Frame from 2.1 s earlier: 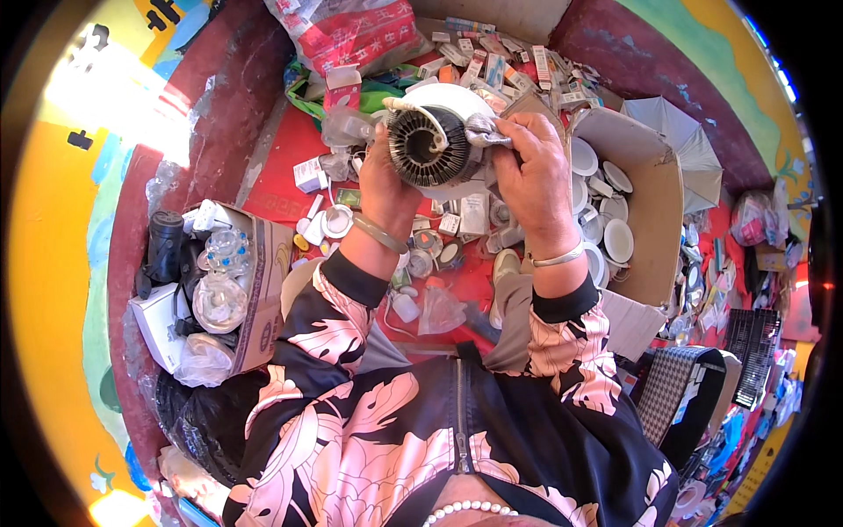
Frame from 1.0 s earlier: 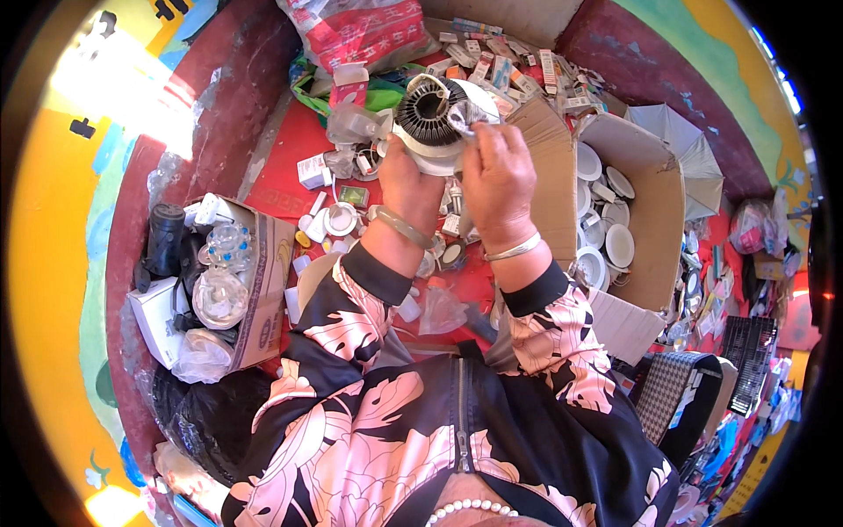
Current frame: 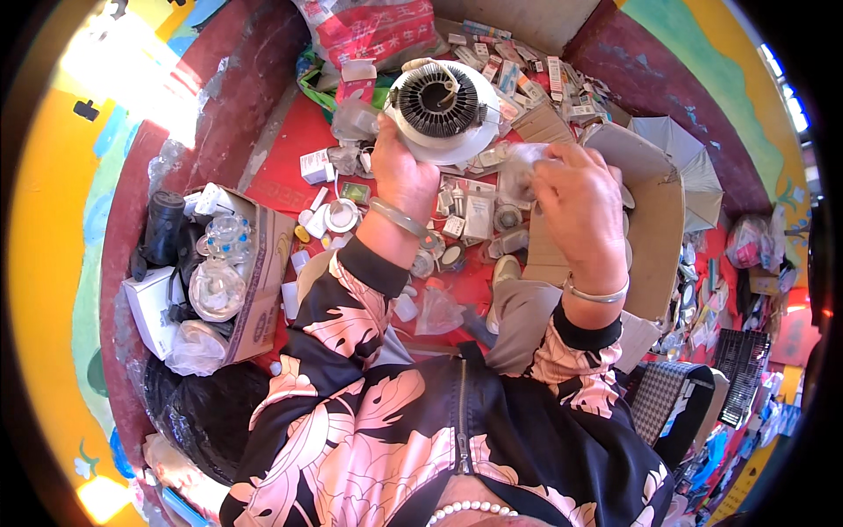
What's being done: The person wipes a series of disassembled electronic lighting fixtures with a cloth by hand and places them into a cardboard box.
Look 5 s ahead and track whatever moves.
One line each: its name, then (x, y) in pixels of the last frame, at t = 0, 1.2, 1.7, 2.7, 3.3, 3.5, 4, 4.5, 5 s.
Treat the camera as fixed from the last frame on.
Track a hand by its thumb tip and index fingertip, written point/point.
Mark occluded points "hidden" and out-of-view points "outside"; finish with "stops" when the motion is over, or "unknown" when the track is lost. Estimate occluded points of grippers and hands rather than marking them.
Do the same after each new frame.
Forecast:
white round downlight with black finned heat sink: (441, 111) (465, 117) (488, 135) (428, 107) stops
grey-beige wiping cloth: (522, 171) (479, 207) (506, 198) (448, 214) (487, 171) (457, 155) (453, 128) (413, 157) (445, 130)
left hand: (383, 113)/(408, 95) (398, 107)/(431, 92) (420, 110)/(454, 111) (366, 104)/(397, 90) (367, 111)/(392, 89) (377, 110)/(408, 89) (380, 110)/(414, 89) (374, 120)/(407, 105) (412, 119)/(412, 98)
right hand: (533, 182)/(539, 180) (522, 126)/(518, 123) (563, 114)/(564, 114) (471, 221)/(468, 215) (495, 144)/(487, 147) (489, 129)/(476, 122) (454, 146)/(467, 109) (433, 173)/(421, 147) (456, 144)/(456, 109)

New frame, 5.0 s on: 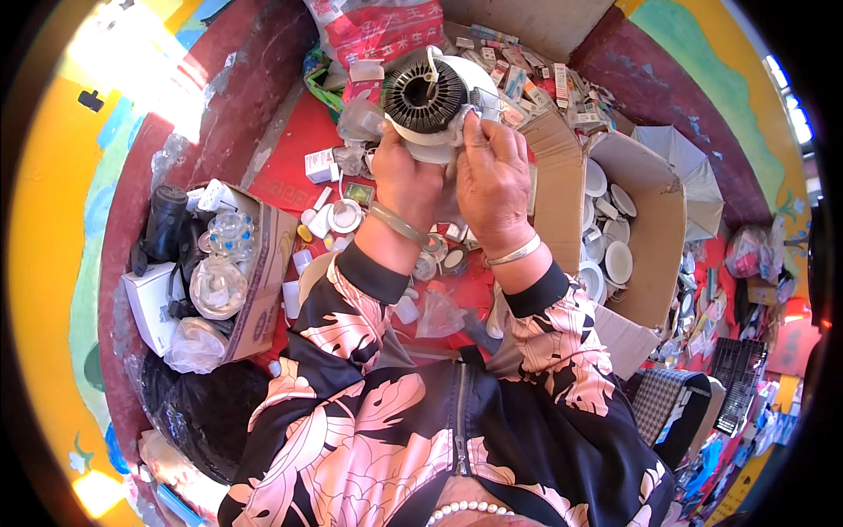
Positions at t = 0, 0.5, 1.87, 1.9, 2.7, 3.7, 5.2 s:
white round downlight with black finned heat sink: (436, 105) (434, 102) (458, 103) (459, 104) (444, 110) (476, 126) (447, 113)
grey-beige wiping cloth: (457, 136) (461, 162) (478, 157) (478, 155) (444, 148) (480, 184) (466, 163)
left hand: (423, 123)/(423, 102) (399, 115)/(418, 97) (403, 117)/(438, 102) (403, 119)/(438, 105) (377, 106)/(430, 92) (415, 108)/(451, 106) (387, 115)/(420, 104)
right hand: (468, 150)/(469, 115) (481, 157)/(482, 127) (505, 138)/(502, 127) (504, 138)/(501, 128) (466, 165)/(492, 108) (544, 148)/(537, 135) (498, 141)/(505, 116)

